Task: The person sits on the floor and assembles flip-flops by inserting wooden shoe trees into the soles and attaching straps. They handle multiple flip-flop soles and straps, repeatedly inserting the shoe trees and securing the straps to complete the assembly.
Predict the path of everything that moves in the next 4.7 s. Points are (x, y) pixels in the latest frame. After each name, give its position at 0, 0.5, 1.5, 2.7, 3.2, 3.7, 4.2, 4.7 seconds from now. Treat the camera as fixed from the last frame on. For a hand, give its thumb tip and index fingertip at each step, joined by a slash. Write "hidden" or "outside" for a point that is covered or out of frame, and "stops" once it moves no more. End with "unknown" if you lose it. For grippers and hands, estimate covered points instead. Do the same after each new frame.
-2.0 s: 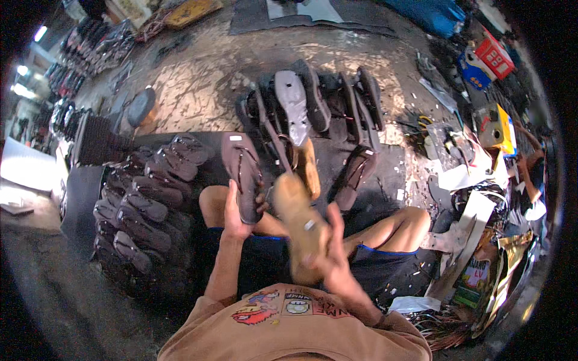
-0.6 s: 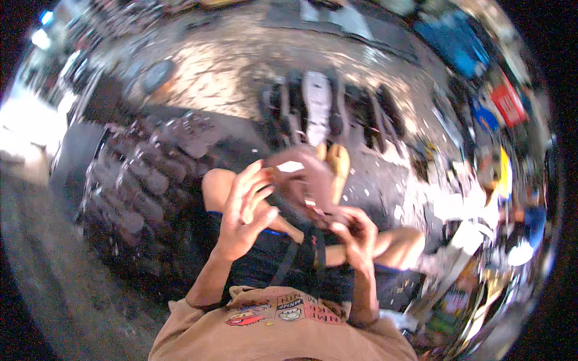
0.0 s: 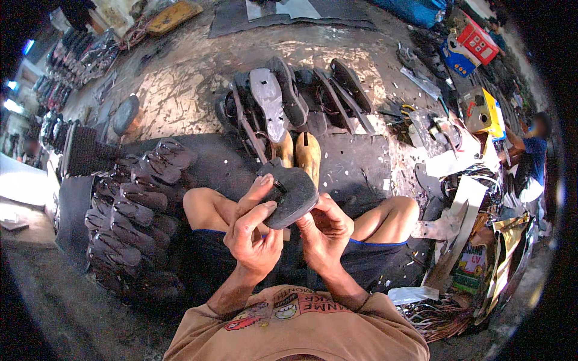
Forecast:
brown flip-flop with white sticker: (287, 194) (289, 212) (200, 172) (247, 194) (282, 179) (285, 177) (233, 207) (213, 163)
wooden shoe tree: (284, 151) (284, 151) (266, 208) (256, 216) (272, 213) (299, 187) (256, 223) (245, 221)
left hand: (284, 210)/(266, 204) (276, 219)/(277, 205) (184, 147)/(178, 135) (237, 205)/(258, 199) (259, 218)/(270, 198) (274, 199)/(270, 193) (268, 224)/(275, 208) (205, 204)/(209, 194)
right hand: (294, 214)/(300, 201) (304, 223)/(286, 190) (305, 250)/(286, 208) (292, 219)/(282, 214) (288, 225)/(276, 227) (280, 242)/(304, 189) (275, 279)/(291, 200) (261, 256)/(276, 203)

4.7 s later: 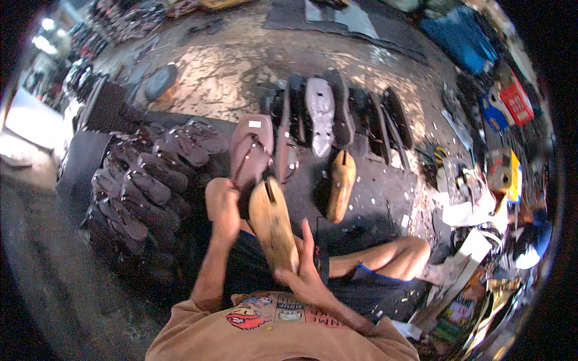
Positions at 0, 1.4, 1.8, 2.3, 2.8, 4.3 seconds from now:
brown flip-flop with white sticker: (285, 144) (263, 187) (343, 230) (344, 239) (270, 180) (288, 196)
wooden shoe tree: (340, 185) (340, 185) (340, 185) (340, 185) (353, 191) (305, 202)
wooden shoe tree: (273, 227) (323, 188) stops
left hand: (229, 197)/(235, 186) (229, 196)/(228, 169) (322, 232)/(330, 221) (320, 243)/(325, 226) (238, 141)/(246, 125) (272, 176)/(288, 168)
right hand: (277, 265)/(306, 216) (318, 243)/(305, 234) (340, 239)/(354, 210) (338, 243)/(342, 221) (351, 212)/(356, 196) (304, 239)/(316, 218)

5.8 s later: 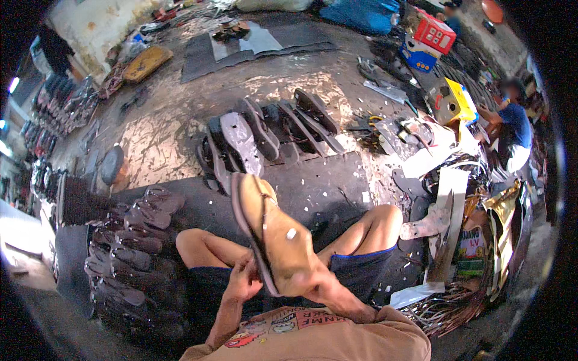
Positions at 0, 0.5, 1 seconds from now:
brown flip-flop with white sticker: (248, 230) (249, 201) (243, 221)
wooden shoe tree: (278, 236) (265, 216) (310, 201)
left hand: (254, 254)/(264, 246) (241, 226)/(275, 214) (228, 236)/(264, 230)
right hand: (290, 280)/(283, 233) (270, 264)/(292, 210) (308, 215)/(318, 186)

